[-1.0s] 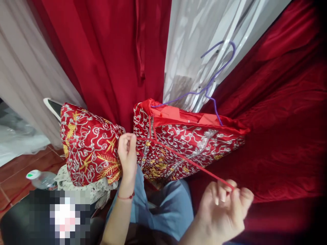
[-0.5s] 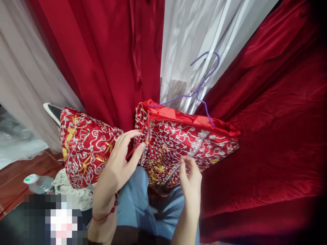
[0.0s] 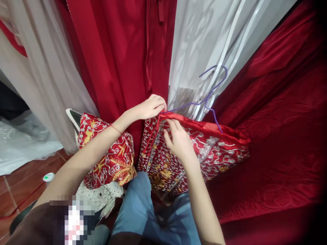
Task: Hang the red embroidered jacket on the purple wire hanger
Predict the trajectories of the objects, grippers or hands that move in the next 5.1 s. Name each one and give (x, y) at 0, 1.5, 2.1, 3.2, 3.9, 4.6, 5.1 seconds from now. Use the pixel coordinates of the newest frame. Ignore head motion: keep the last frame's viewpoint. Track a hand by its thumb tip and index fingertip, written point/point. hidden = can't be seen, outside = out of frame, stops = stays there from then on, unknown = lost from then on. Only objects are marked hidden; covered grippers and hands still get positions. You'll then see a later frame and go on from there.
left hand: (165, 108)/(165, 112) (161, 121)/(158, 116) (165, 119)/(165, 106) (162, 116)/(156, 120) (162, 112)/(161, 118) (163, 124)/(157, 125) (168, 120)/(165, 119)
right hand: (166, 129)/(164, 119) (227, 135)/(231, 132) (158, 129)/(163, 133) (183, 122)/(181, 128) (176, 128)/(175, 132) (166, 120)/(165, 126) (175, 118)/(171, 124)

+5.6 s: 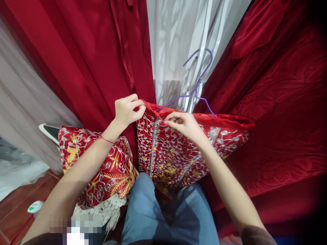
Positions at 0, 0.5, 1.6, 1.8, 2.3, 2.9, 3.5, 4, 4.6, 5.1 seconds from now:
left hand: (142, 105)/(143, 109) (157, 127)/(152, 126) (160, 128)/(160, 127) (161, 131)/(161, 130) (161, 117)/(155, 119) (156, 107)/(150, 123) (149, 118)/(149, 124) (160, 116)/(159, 117) (153, 123)/(155, 124) (157, 121)/(156, 121)
right hand: (165, 122)/(165, 123) (174, 107)/(164, 109) (162, 120)/(161, 117) (162, 123)/(158, 121) (161, 118)/(157, 117) (165, 112)/(164, 116) (166, 115)/(167, 119) (165, 110)/(158, 113) (159, 122)/(153, 121) (155, 118)/(155, 116)

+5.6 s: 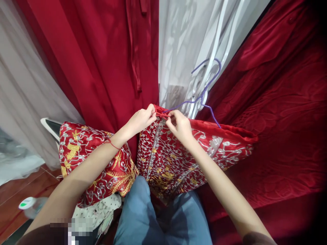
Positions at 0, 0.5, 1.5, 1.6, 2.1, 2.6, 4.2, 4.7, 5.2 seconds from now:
red and gold embroidered jacket: (101, 170) (101, 170) (101, 170) (101, 170) (101, 170) (101, 170) (83, 185) (65, 192) outside
red and silver embroidered skirt: (181, 153) (181, 152) (180, 154) (180, 154) (180, 154) (181, 156) (182, 164) (190, 175) (190, 175)
right hand: (168, 118)/(167, 117) (176, 121)/(175, 121) (170, 123)/(180, 132) (171, 123)/(180, 131) (171, 123)/(178, 131) (175, 121)/(176, 126) (193, 141)/(200, 125) (104, 206)/(97, 177) (122, 214)/(116, 190)

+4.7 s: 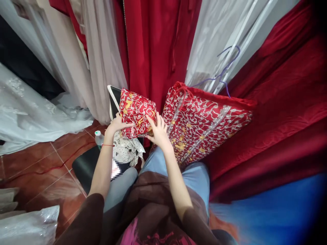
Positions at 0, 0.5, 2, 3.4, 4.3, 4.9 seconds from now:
red and gold embroidered jacket: (137, 114) (151, 140) (170, 139) (162, 108) (190, 86) (191, 76)
left hand: (133, 124)/(124, 114) (157, 120)/(154, 122) (174, 119)/(171, 115) (190, 78)/(186, 78) (206, 78)/(198, 77) (179, 74)/(177, 72)
right hand: (148, 133)/(148, 115) (159, 136)/(158, 123) (178, 127)/(176, 119) unknown

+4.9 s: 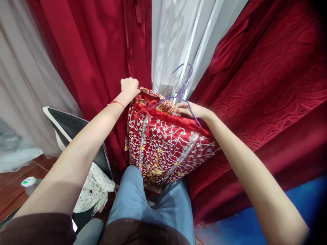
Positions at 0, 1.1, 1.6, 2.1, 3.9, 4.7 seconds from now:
red and gold embroidered jacket: (148, 97) (132, 96) (130, 99) (125, 120) (150, 111) (150, 109)
left hand: (140, 92)/(138, 89) (124, 97)/(127, 94) (120, 94)/(121, 95) (125, 113)/(121, 116) (197, 105)/(192, 102) (197, 105)/(191, 102)
right hand: (174, 111)/(176, 115) (174, 116)/(174, 120) (174, 117)/(172, 120) (176, 119)/(175, 122) (199, 113)/(198, 115) (184, 110)/(181, 115)

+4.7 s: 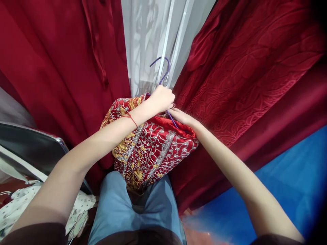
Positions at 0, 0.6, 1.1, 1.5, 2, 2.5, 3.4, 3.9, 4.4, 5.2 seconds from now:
red and gold embroidered jacket: (128, 109) (131, 110) (136, 107) (157, 122) (153, 124) (156, 125) (153, 131) (154, 130) (151, 127) (151, 134)
purple wire hanger: (161, 84) (160, 84) (158, 89) (159, 90) (157, 90) (158, 90) stops
left hand: (177, 103)/(170, 100) (178, 105)/(170, 98) (178, 111)/(164, 110) (175, 117)/(166, 116) (172, 113)/(165, 119) (178, 108)/(170, 114) (165, 128)/(168, 125) (170, 115)/(172, 113) (170, 110)/(170, 103) (131, 145)/(122, 143)
right hand: (164, 109)/(161, 114) (191, 118)/(188, 117) (202, 152)/(196, 142) (192, 148)/(191, 135) (189, 159)/(189, 155) (184, 173)/(183, 165) (174, 156)/(173, 158) (173, 158)/(172, 159) (160, 162)/(158, 162) (147, 174)/(146, 174)

